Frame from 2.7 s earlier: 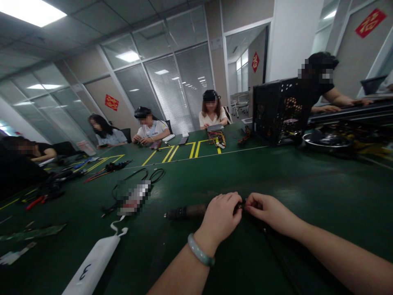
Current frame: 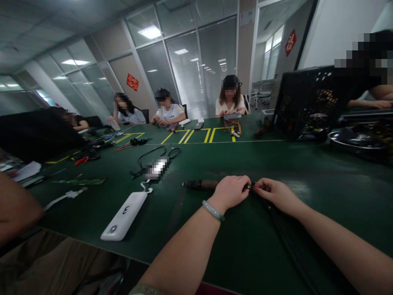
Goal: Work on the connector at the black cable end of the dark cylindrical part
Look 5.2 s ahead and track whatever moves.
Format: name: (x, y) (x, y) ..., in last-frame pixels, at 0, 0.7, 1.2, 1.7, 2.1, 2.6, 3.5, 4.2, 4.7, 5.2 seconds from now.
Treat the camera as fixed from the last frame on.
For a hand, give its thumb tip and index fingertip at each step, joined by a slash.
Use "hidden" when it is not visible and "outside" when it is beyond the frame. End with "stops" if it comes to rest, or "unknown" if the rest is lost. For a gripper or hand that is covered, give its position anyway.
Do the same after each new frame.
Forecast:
right hand: (255, 189)/(255, 191) (254, 189)/(252, 186) (252, 187)/(250, 187) (252, 188)/(248, 185) (253, 188)/(253, 187) (254, 188)/(253, 189) (254, 187)/(252, 185) (254, 188)/(255, 192) stops

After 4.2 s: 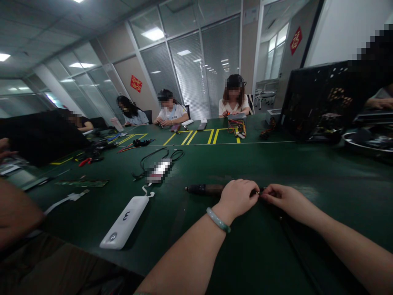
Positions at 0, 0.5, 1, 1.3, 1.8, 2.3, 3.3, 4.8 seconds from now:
left hand: (259, 195)/(259, 192) (259, 195)/(259, 192) (260, 194)/(259, 192) (258, 195)/(260, 192) (258, 193)/(260, 192) (260, 194)/(261, 192) (257, 194)/(260, 192) (185, 164)/(178, 160)

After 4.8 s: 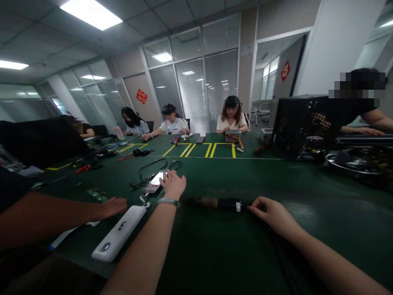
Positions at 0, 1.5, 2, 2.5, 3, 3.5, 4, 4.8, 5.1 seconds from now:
left hand: (183, 175)/(176, 172) (250, 209)/(251, 209) stops

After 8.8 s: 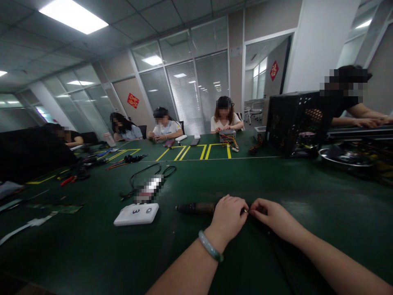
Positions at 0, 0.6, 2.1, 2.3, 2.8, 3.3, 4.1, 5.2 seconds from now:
left hand: (248, 213)/(250, 211) (246, 213)/(248, 208) (247, 213)/(249, 210) (247, 213)/(248, 208) (248, 213)/(248, 208) (248, 213)/(249, 210) (246, 212)/(249, 210) (243, 215)/(251, 202)
right hand: (252, 211)/(252, 213) (252, 211)/(253, 214) (252, 213)/(253, 215) (251, 211)/(252, 214) (251, 211)/(252, 214) (252, 212)/(252, 214) (251, 212)/(252, 214) (250, 209)/(247, 206)

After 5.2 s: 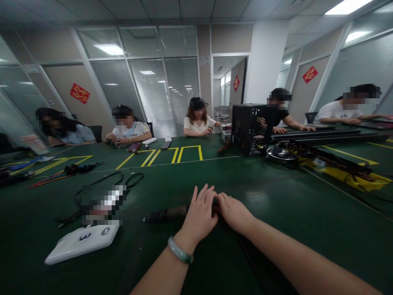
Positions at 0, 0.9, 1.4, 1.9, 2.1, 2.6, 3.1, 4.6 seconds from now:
dark cylindrical electric screwdriver with black cable: (183, 212) hidden hidden (345, 214) (282, 215) (183, 218) (186, 217) (189, 208)
left hand: (213, 212)/(219, 198) (222, 217)/(225, 205) (222, 217)/(225, 205) (222, 216)/(223, 204) (225, 212)/(222, 194) (214, 206)/(212, 201) (217, 212)/(215, 201) (213, 209)/(216, 199)

